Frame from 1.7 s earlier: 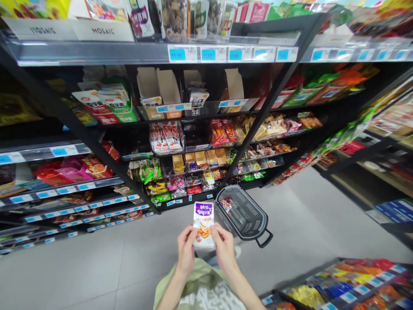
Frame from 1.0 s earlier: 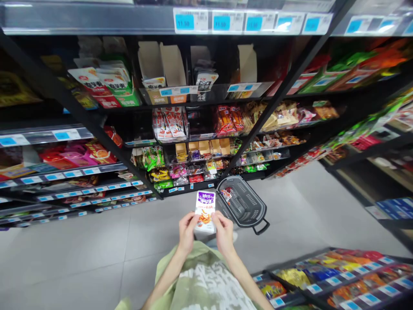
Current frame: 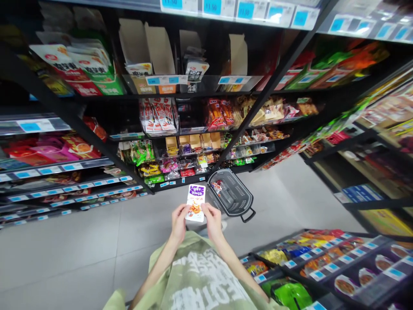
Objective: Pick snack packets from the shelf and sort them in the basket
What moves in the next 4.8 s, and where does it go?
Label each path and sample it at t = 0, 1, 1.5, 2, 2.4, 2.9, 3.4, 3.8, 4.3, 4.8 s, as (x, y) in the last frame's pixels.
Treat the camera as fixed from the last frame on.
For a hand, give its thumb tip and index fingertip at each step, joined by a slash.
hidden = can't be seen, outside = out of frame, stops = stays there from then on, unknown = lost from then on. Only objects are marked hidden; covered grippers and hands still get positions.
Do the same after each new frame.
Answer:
left hand: (190, 207)/(191, 208) (189, 209)/(190, 210) (188, 209)/(189, 212) (188, 210)/(189, 212) (188, 210)/(189, 212) (188, 210)/(188, 213) (187, 211)/(184, 217) (188, 211)/(186, 216) (196, 226)/(201, 220) (182, 214)/(178, 214)
right hand: (202, 206)/(198, 210) (201, 208)/(197, 212) (200, 208)/(196, 213) (200, 209)/(197, 215) (201, 208)/(198, 214) (200, 209)/(197, 214) (199, 209)/(197, 216) (201, 209)/(198, 214) (202, 209)/(200, 216) (196, 213)/(190, 217)

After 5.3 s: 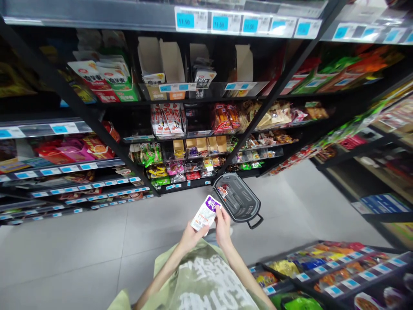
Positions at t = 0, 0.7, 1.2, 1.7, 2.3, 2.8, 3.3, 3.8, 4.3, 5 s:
left hand: (209, 227)/(208, 220) (212, 232)/(213, 233) (212, 233)/(211, 234) (211, 232)/(210, 232) stops
right hand: (217, 207)/(212, 208) (219, 207)/(216, 214) stops

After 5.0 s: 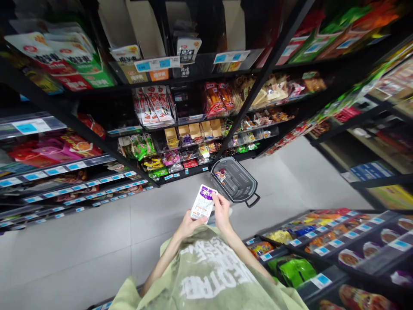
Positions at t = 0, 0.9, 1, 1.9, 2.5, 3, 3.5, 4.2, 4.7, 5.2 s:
white and purple snack packet: (203, 203) (203, 203) (203, 203) (208, 204) (212, 203) (210, 203) (213, 202) (212, 202) (204, 206) (207, 209)
left hand: (207, 218)/(206, 218) (205, 217)/(205, 217) (206, 217)/(205, 217) (199, 214)/(211, 209) (213, 225)/(223, 223) (210, 222)/(219, 221) (211, 221)/(221, 222) (210, 220)/(220, 219) (198, 207)/(197, 203) (201, 208)/(198, 207)
right hand: (213, 194)/(212, 201) (212, 194)/(212, 202) (212, 194)/(211, 202) (215, 188)/(203, 185) (220, 187)/(206, 185) (216, 187)/(203, 188) (219, 187)/(205, 190) (218, 186)/(204, 191) (208, 195)/(207, 191) (212, 197)/(209, 193)

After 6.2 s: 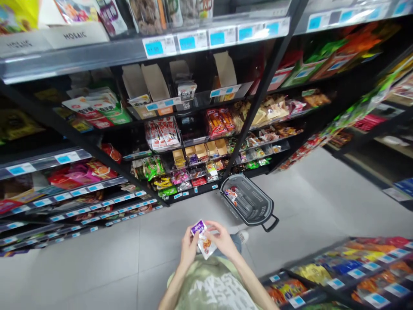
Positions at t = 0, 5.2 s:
left hand: (199, 231)/(198, 227) (201, 147)/(198, 147)
right hand: (206, 233)/(205, 222) (286, 190)/(280, 194)

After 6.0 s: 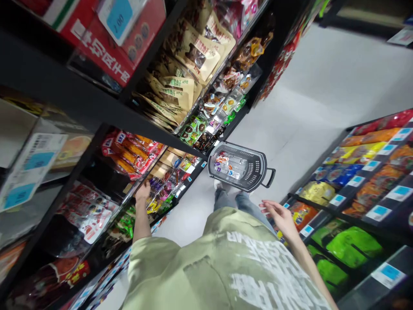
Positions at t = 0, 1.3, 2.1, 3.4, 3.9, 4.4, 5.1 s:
white and purple snack packet: hidden hidden hidden (259, 210) (237, 248) (203, 304) outside
left hand: (148, 181)/(145, 180) (223, 173)/(225, 173) (225, 164)/(224, 161) (256, 213)/(256, 206) unknown
right hand: (266, 204)/(262, 203) (260, 209)/(263, 209) (261, 198)/(263, 194) unknown

